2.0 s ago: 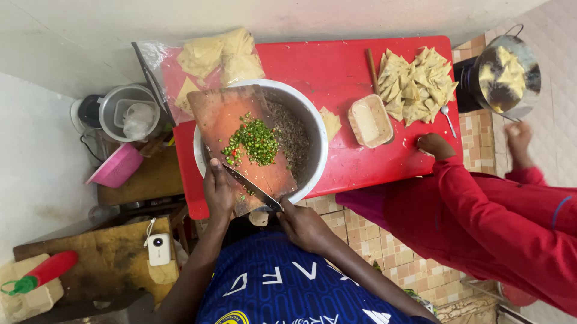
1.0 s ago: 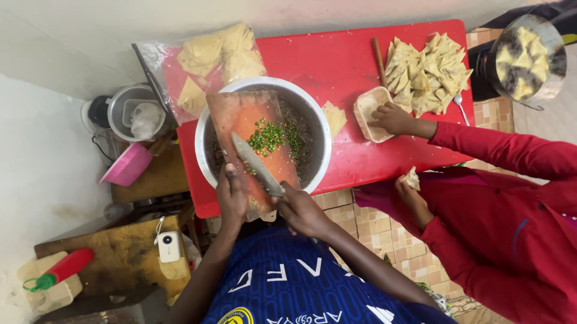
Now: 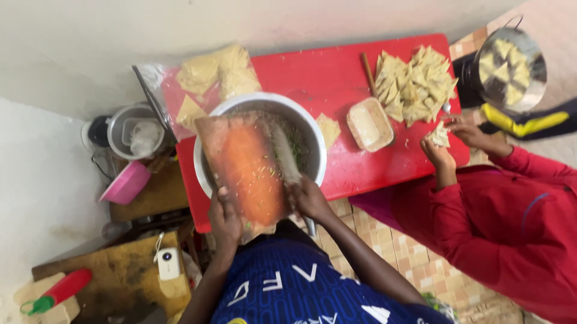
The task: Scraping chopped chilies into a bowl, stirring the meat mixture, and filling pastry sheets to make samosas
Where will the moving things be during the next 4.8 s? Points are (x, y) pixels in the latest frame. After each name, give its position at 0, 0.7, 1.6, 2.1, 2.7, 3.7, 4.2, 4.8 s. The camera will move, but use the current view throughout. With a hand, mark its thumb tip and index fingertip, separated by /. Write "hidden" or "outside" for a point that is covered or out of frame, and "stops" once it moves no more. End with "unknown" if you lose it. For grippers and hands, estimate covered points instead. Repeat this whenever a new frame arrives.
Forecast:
orange-brown cutting board: (245, 173) (237, 159) (233, 156) (232, 161) (212, 147) (220, 145) (248, 146) (298, 154)
steel kitchen knife: (291, 176) (272, 199) (289, 176) (279, 185) (305, 175) (282, 179) (288, 140) (309, 159)
left hand: (221, 190)/(223, 184) (217, 175)/(224, 170) (221, 175)/(224, 182) (223, 173)/(223, 173) (206, 175)/(206, 173) (212, 175)/(209, 179) (229, 165)/(236, 163) (275, 171)/(281, 169)
right hand: (293, 185)/(291, 183) (284, 223)/(278, 217) (301, 196)/(306, 196) (290, 206)/(293, 207) (313, 200)/(311, 201) (294, 199)/(300, 203) (300, 181)/(305, 155) (339, 175)/(336, 173)

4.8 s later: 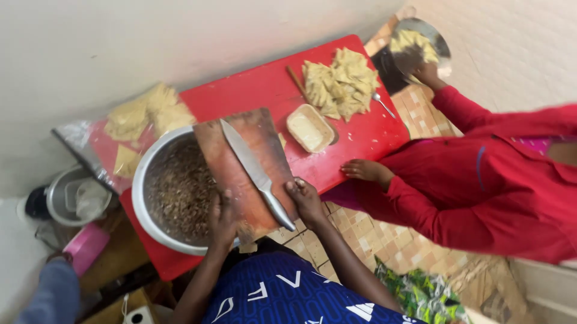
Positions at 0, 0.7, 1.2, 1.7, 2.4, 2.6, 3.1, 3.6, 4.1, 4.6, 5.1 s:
orange-brown cutting board: (245, 173) (421, 295) hidden hidden hidden hidden hidden hidden hidden hidden hidden
steel kitchen knife: (257, 175) (422, 298) hidden hidden hidden hidden hidden hidden hidden hidden hidden
long wooden spoon: (298, 85) (298, 85) (298, 85) (298, 85) (298, 85) (298, 85) (291, 69) (319, 53) (286, 97) (247, 147) (253, 119)
small metal spoon: (244, 203) (244, 203) (244, 203) (244, 203) (244, 203) (244, 203) (244, 203) (244, 203) (244, 197) (211, 206) (210, 249)
left hand: (224, 196)/(231, 192) (226, 164)/(230, 163) (132, 142)/(134, 139) (59, 163)/(52, 163) (102, 184)/(97, 181) (132, 188)/(125, 186) (150, 201)/(139, 200) (205, 199)/(191, 186) (249, 199)/(245, 204) (199, 215)/(197, 219) (206, 260)/(207, 258)
right hand: (291, 182)/(289, 181) (435, 321)/(429, 298) (434, 282)/(425, 267) (370, 192)/(363, 190) (367, 302)/(365, 301) (346, 242)/(348, 245) (290, 66)/(291, 65) (318, 44)/(320, 46) (369, 120)/(362, 115) (308, 183)/(299, 181) (311, 167)/(302, 160)

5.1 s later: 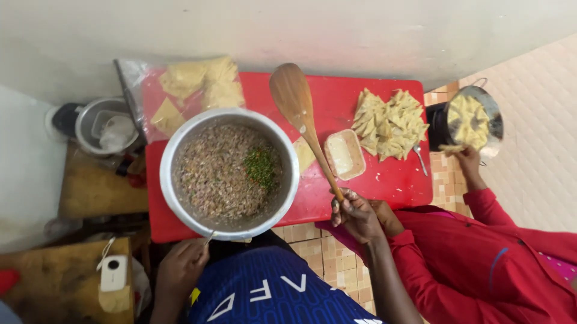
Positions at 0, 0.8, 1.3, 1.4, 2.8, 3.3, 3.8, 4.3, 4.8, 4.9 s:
large metal bowl of minced meat: (230, 174) (230, 174) (230, 174) (233, 171) (247, 176) (251, 170) (249, 168) (253, 174) (255, 167) (254, 168)
long wooden spoon: (311, 138) (373, 160) (328, 165) (302, 162) (248, 200) (263, 208) (283, 178) (248, 214) (274, 193) (286, 181)
small metal spoon: (210, 237) (310, 95) (304, 118) stops
left hand: (206, 249)/(207, 247) (289, 92)/(289, 98) (228, 121)/(207, 108) (190, 159)/(177, 143) (198, 192)/(188, 171) (203, 162)/(200, 141) (198, 165)/(198, 144) (204, 182)/(198, 161) (202, 168)/(188, 149) (209, 153)/(203, 130)
right hand: (342, 204)/(336, 193) (358, 208)/(359, 203) (340, 195)/(340, 191) (328, 180)/(327, 178) (261, 213)/(258, 214) (280, 227)/(282, 222) (306, 188)/(302, 185) (247, 221)/(244, 220) (300, 214)/(301, 216) (315, 200)/(317, 196)

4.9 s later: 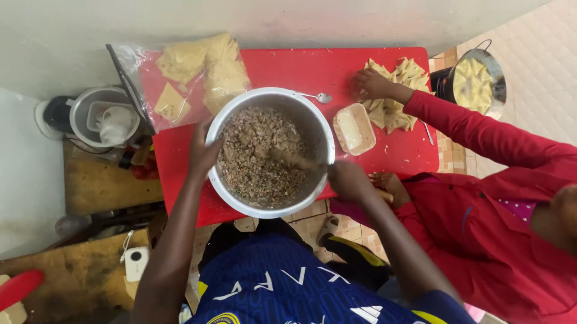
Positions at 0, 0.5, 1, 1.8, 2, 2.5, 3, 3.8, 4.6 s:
large metal bowl of minced meat: (270, 153) (271, 155) (272, 155) (267, 158) (266, 159) (268, 160) (267, 163) stops
long wooden spoon: (305, 163) (308, 135) (311, 148) (285, 180) (300, 146) (277, 175) (295, 184) (290, 149) (302, 151)
left hand: (223, 141)/(214, 118) (226, 140)/(224, 118) (227, 149)/(224, 124) (218, 168)/(204, 148) (219, 138)/(219, 119) (217, 147)/(220, 126) (216, 156)/(215, 134) (217, 144)/(214, 124) (213, 154)/(215, 129)
right hand: (332, 179)/(334, 175) (319, 151)/(316, 141) (318, 164)/(319, 158) (307, 197)/(304, 198) (309, 175)/(313, 170) (276, 183)/(281, 191) (293, 191)/(298, 192) (293, 180)/(296, 175) (310, 146)/(314, 141)

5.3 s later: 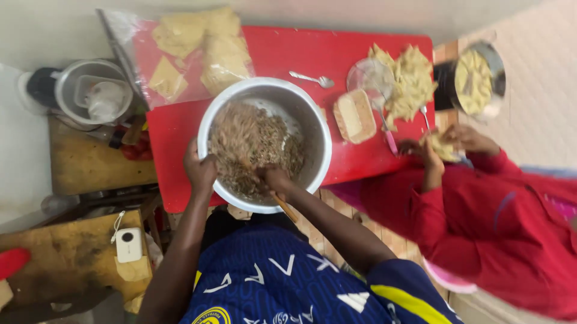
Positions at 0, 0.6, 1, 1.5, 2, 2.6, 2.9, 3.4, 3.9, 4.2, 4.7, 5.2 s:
large metal bowl of minced meat: (264, 145) (266, 141) (263, 148) (264, 147) (264, 144) (261, 143) (263, 145) (258, 142) (252, 136) (257, 143) stops
long wooden spoon: (261, 181) (297, 129) (293, 123) (297, 173) (269, 158) (304, 150) (278, 155) (313, 148) (308, 137) (299, 160) (297, 171) (314, 175)
left hand: (213, 159)/(206, 135) (216, 122)/(221, 97) (213, 133)/(216, 105) (216, 138)/(214, 112) (216, 169)/(196, 147) (213, 122)/(218, 98) (212, 128)/(212, 104) (209, 163)/(198, 139) (200, 129)/(196, 105) (206, 143)/(190, 118) (207, 143)/(204, 115) (208, 140)/(203, 113)
right hand: (260, 172)/(259, 176) (303, 150)/(307, 153) (295, 137)/(300, 137) (294, 168)/(292, 152) (281, 163)/(277, 172) (315, 159)/(321, 157) (286, 173)/(293, 169) (328, 150)/(324, 148) (322, 144)/(323, 145) (318, 178)/(313, 174) (319, 200)/(313, 187) (326, 199)/(322, 190)

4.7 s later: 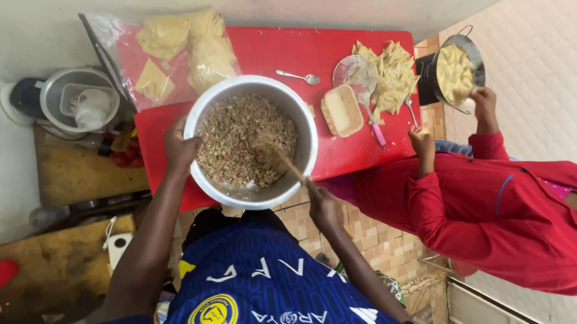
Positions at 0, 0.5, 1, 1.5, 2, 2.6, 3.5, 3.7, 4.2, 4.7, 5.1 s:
long wooden spoon: (290, 166) (307, 168) (264, 106) (287, 162) (280, 164) (288, 173) (284, 170) (290, 165) (274, 155) (260, 136) (259, 136)
left hand: (200, 141)/(196, 114) (202, 139)/(195, 113) (209, 128)/(212, 100) (203, 137)/(202, 108) (200, 140)/(200, 112) (201, 137)/(201, 115) (199, 138)/(199, 113) (201, 138)/(201, 115) (201, 140)/(199, 115) (200, 142)/(194, 119) (203, 147)/(199, 124)
right hand: (313, 193)/(306, 181) (320, 190)/(315, 182) (279, 111)/(270, 107) (301, 167)/(299, 160) (295, 177)/(289, 169) (300, 178)/(298, 179) (301, 176)/(297, 179) (304, 171)/(302, 173) (292, 174)/(293, 181) (276, 146)/(267, 135) (270, 150)/(260, 137)

